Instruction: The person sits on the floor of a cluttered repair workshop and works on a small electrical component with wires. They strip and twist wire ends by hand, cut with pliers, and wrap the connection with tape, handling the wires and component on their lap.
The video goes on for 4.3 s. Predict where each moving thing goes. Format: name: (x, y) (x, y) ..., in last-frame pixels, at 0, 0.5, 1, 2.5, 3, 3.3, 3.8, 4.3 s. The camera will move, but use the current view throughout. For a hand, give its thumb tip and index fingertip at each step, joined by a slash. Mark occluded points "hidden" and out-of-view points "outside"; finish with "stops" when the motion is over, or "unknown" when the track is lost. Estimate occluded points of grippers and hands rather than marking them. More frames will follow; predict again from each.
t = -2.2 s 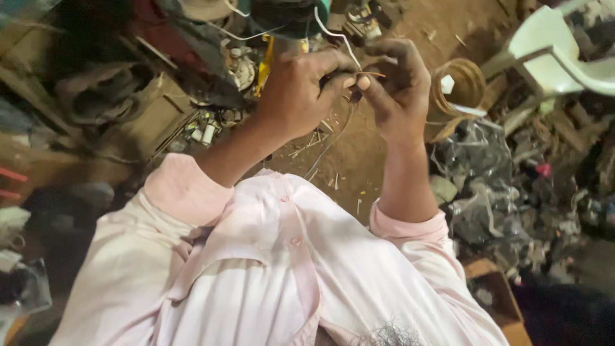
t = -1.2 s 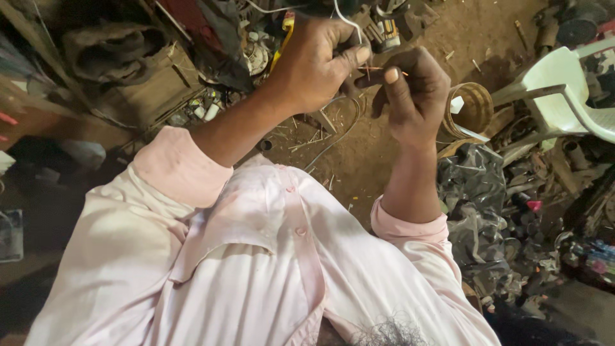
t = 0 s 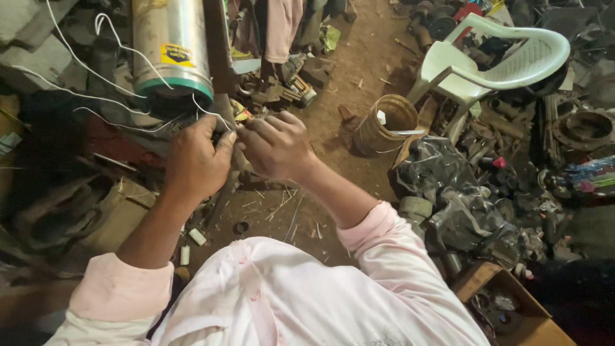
white motor lead wires with twisted copper ends: (219, 117) (219, 116) (230, 119) (234, 130) (229, 126) (230, 127) (233, 128) (236, 121)
left hand: (233, 132)/(224, 134) (237, 131)/(229, 125) (239, 133)/(231, 128) (244, 141)/(234, 132) (241, 141)/(235, 134) (241, 142)/(233, 136) (246, 141)/(238, 129) (254, 143)/(250, 128)
right hand: (245, 144)/(247, 133) (258, 132)/(262, 119) (252, 128)/(252, 126) (257, 149)/(262, 140) (257, 139)/(257, 136) (254, 137)/(254, 143) (254, 143)/(259, 142) (262, 140)/(268, 130)

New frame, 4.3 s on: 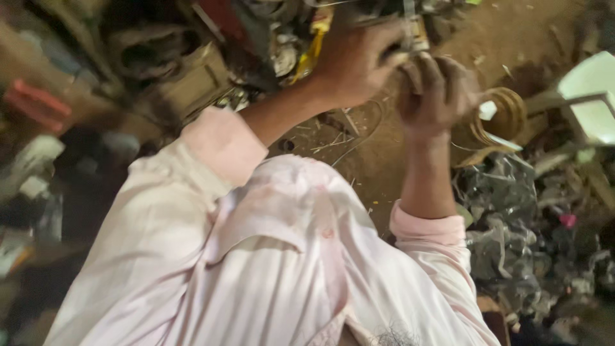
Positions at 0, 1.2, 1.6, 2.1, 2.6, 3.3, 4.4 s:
red-handled pliers: (24, 99) outside (67, 40) (406, 165) (464, 114) (451, 87) (431, 95)
white motor lead wires with twisted copper ends: (409, 27) hidden hidden (389, 57) (381, 48) (387, 33) (391, 26)
left hand: (396, 65)/(401, 45) (56, 97)/(75, 114) (138, 115)/(148, 121) (321, 112)/(333, 95) (380, 69)/(381, 61) (384, 59)/(377, 52) (385, 57)/(381, 48)
right hand: (414, 66)/(427, 58) (311, 118)/(310, 121) (234, 139)/(240, 111) (360, 179)/(375, 169) (462, 152)/(470, 129) (458, 120)/(456, 108) (421, 141)/(432, 105)

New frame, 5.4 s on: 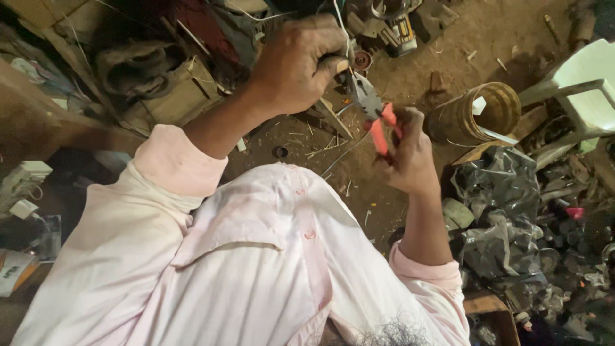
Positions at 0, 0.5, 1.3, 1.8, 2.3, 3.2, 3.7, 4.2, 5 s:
red-handled pliers: (377, 113) (375, 114) (373, 127) (370, 106) (382, 109) (356, 139) (232, 102) (45, 117) (13, 114)
white motor lead wires with twisted copper ends: (346, 37) (344, 34) (358, 37) (366, 36) (363, 41) hidden hidden hidden hidden
left hand: (343, 64)/(339, 55) (342, 59)/(339, 49) (363, 54)/(363, 53) (371, 53)/(376, 48) (351, 77)/(353, 47) (341, 76)/(360, 87) (63, 131)/(88, 130) outside outside
right hand: (389, 155)/(395, 120) (377, 155)/(393, 116) (372, 184)/(366, 133) (348, 154)/(359, 106) (368, 149)/(369, 119) (391, 175)/(364, 148) (278, 125)/(249, 105) (87, 136)/(71, 120) (154, 143)/(151, 128)

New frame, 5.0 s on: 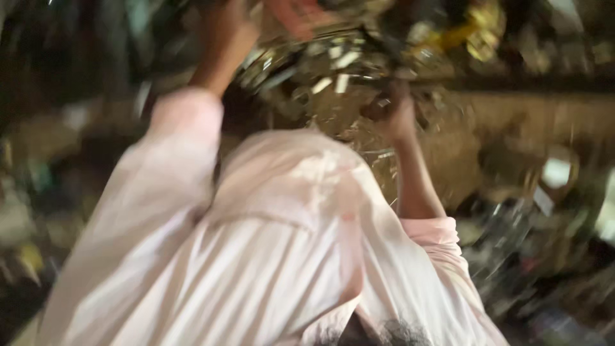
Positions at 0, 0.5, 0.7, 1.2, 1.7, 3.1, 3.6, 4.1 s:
left hand: (250, 3)/outside (454, 143)/(468, 133) (548, 206)/(575, 204) outside outside outside unknown
right hand: (370, 97)/(376, 82) (527, 208)/(536, 205) outside outside outside unknown

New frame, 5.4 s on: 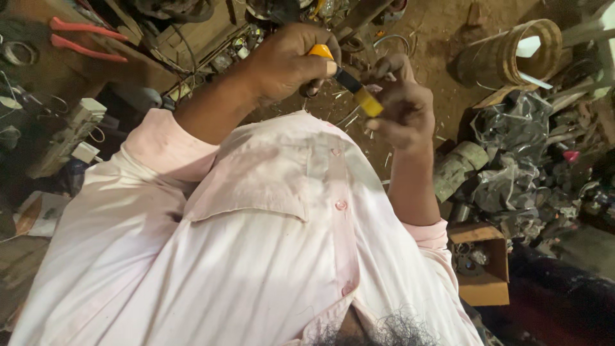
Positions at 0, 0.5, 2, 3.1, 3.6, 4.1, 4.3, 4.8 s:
yellow-backed tape strip: (325, 56) (349, 67) (364, 73) (392, 41) (208, 55) (75, 64) (25, 68) (25, 68)
piece of black tape: hidden hidden (403, 80) (393, 53) (359, 74) (358, 70) (354, 80) (364, 94)
left hand: (334, 69)/(337, 67) (354, 72)/(360, 67) (370, 88)/(367, 68) (392, 59)/(388, 30) outside (46, 56)/(38, 40) (110, 35)/(83, 22) (364, 87)/(365, 79)
right hand: (367, 122)/(373, 99) (356, 83)/(376, 66) (433, 77)/(426, 81) (379, 59)/(378, 54) (351, 21)/(346, 10) (367, 63)/(368, 66) (357, 75)/(363, 76) (360, 95)/(365, 91)

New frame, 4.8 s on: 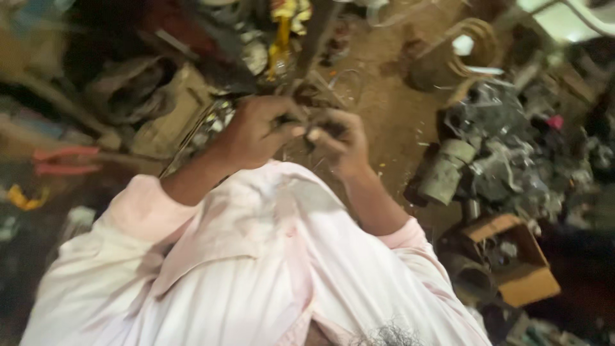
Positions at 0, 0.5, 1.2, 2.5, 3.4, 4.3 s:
white motor lead wires with twisted copper ends: hidden (409, 1) hidden outside outside hidden
piece of black tape: (309, 133) (384, 98) (422, 17) (400, 28) (386, 31) (406, 13)
left hand: (303, 128)/(303, 122) (357, 38)/(368, 10) unknown
right hand: (309, 134)/(313, 130) (379, 102)/(381, 101) (420, 30)/(422, 23) (404, 13)/(406, 7) (415, 24)/(422, 16) outside

